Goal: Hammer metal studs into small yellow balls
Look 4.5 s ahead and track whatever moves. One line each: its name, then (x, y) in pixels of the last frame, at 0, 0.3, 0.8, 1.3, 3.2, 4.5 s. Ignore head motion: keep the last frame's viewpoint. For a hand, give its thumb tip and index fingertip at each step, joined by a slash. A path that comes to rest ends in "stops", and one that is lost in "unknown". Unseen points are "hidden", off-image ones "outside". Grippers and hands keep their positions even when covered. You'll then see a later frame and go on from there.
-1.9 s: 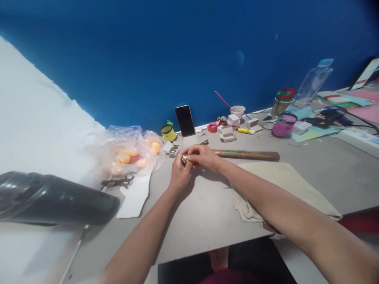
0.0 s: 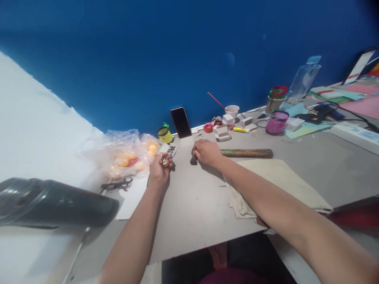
metal-studded ball: (165, 162) (168, 157) (176, 158) (179, 160) hidden (175, 167)
wooden-handled claw hammer: (230, 153) (230, 153) (221, 144) (217, 146) (228, 154) (227, 154)
left hand: (167, 155)/(166, 154) (175, 158)/(170, 151) (183, 161)/(179, 153) (185, 162)/(183, 160) (175, 146)/(174, 147) (182, 166)/(183, 167)
right hand: (195, 152)/(196, 149) (203, 155)/(206, 151) (197, 144)/(198, 138) (191, 145)/(190, 140) (195, 146)/(197, 147) (181, 163)/(185, 164)

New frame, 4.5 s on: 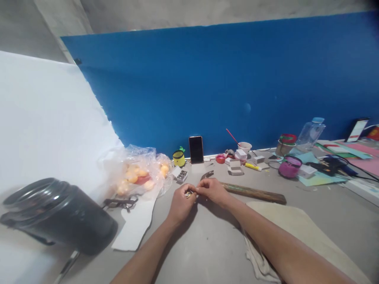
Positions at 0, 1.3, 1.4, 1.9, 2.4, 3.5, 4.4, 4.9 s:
left hand: (195, 194)/(196, 195) (200, 197)/(199, 187) (200, 196)/(197, 186) (201, 198)/(198, 187) (199, 198)/(198, 186) (198, 198)/(197, 184) (200, 198)/(194, 189) (203, 197)/(198, 192)
right hand: (194, 191)/(198, 193) (199, 190)/(200, 186) (201, 190)/(201, 186) (203, 191)/(204, 186) (204, 190)/(205, 187) (203, 190)/(205, 186) (200, 193)/(202, 190) (197, 195)/(200, 193)

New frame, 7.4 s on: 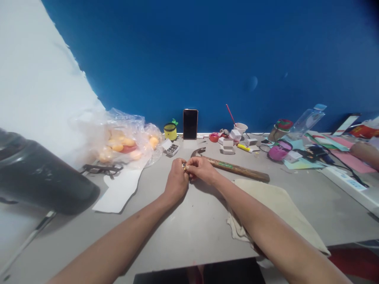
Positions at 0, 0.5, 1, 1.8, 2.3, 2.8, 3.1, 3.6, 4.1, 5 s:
metal-studded ball: (184, 167) (182, 166) (183, 166) (178, 161) (175, 160) (176, 162) (176, 163) (179, 161) (174, 163) hidden
wooden-handled claw hammer: (228, 166) (228, 166) (228, 166) (228, 167) (228, 166) (224, 160) (221, 159) (227, 154) (231, 168) (233, 168)
left hand: (185, 171)/(185, 167) (186, 168)/(184, 166) (188, 171)/(187, 166) (179, 161)/(181, 156) (180, 166)/(179, 153) (183, 168)/(184, 160) (184, 168)/(184, 162) (186, 168)/(185, 159) (183, 164)/(180, 165) (172, 150)/(172, 152)
right hand: (183, 170)/(187, 169) (183, 166)/(186, 164) (182, 162)/(189, 165) (201, 162)/(204, 159) (201, 160)/(205, 157) (198, 150)/(199, 148) (195, 151)/(197, 152) (203, 148)/(203, 146) (204, 158)/(204, 156) (197, 156)/(195, 158)

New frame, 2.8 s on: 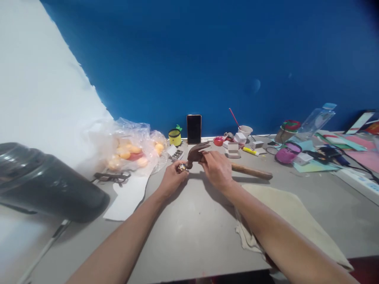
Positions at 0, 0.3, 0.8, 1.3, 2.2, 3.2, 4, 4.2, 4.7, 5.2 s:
metal-studded ball: (182, 168) (181, 169) (185, 167) (180, 169) hidden hidden (185, 172) (186, 173) (188, 169) (190, 170)
wooden-handled claw hammer: (230, 166) (227, 165) (233, 159) (237, 172) stops
left hand: (189, 174)/(189, 165) (190, 173)/(190, 167) (192, 174)/(190, 164) (188, 170)/(186, 170) (177, 155)/(178, 158) (176, 148)/(177, 149) (191, 170)/(188, 168) (190, 172)/(188, 168) (193, 172)/(192, 164) (198, 176)/(192, 165)
right hand: (203, 156)/(204, 153) (201, 156)/(203, 157) (208, 153)/(208, 151) (209, 163)/(210, 160) (202, 160)/(201, 162) (201, 162)/(200, 163) (190, 169)/(188, 168) (191, 171)/(189, 171) (196, 162)/(199, 162) (196, 165)/(199, 165)

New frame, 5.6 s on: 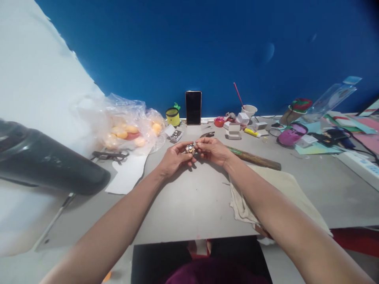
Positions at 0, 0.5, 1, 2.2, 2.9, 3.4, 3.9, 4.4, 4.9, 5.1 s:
left hand: (194, 156)/(194, 143) (195, 157)/(192, 144) (195, 158)/(193, 145) (195, 158)/(191, 145) (195, 159)/(195, 149) (196, 159)/(196, 151) (196, 159)/(196, 151) (196, 158)/(193, 149) (197, 158)/(194, 148) (196, 157)/(193, 145)
right hand: (195, 145)/(197, 144) (193, 147)/(196, 146) (192, 151)/(195, 149) (193, 151)/(196, 149) (193, 153)/(195, 152) (193, 155)/(195, 152) (193, 156)/(196, 152) (192, 154)/(196, 151) (190, 147)/(196, 151) (193, 142)/(198, 148)

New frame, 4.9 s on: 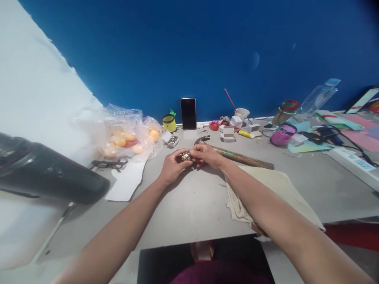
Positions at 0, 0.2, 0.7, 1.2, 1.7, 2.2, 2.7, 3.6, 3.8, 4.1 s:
metal-studded ball: (186, 157) (186, 155) (179, 154) (179, 153) (179, 152) (177, 154) (178, 150) (178, 153) (181, 153) (183, 153)
wooden-handled claw hammer: (232, 155) (232, 155) (231, 155) (230, 145) (221, 143) (220, 145) (231, 144) (230, 153) stops
left hand: (194, 162)/(191, 152) (193, 161)/(190, 149) (185, 156)/(186, 149) (185, 158)/(182, 146) (186, 157)/(184, 153) (186, 157)/(183, 153) (185, 157)/(182, 145) (188, 155)/(182, 145) (189, 156)/(185, 148) (189, 157)/(188, 148)
right hand: (187, 152)/(192, 155) (189, 146)/(194, 152) (205, 150)/(210, 148) (204, 141)/(205, 137) (195, 140)/(197, 141) (195, 142)/(196, 142) (204, 140)/(203, 134) (202, 145)/(202, 145) (196, 150)/(196, 152) (197, 149)/(196, 151)

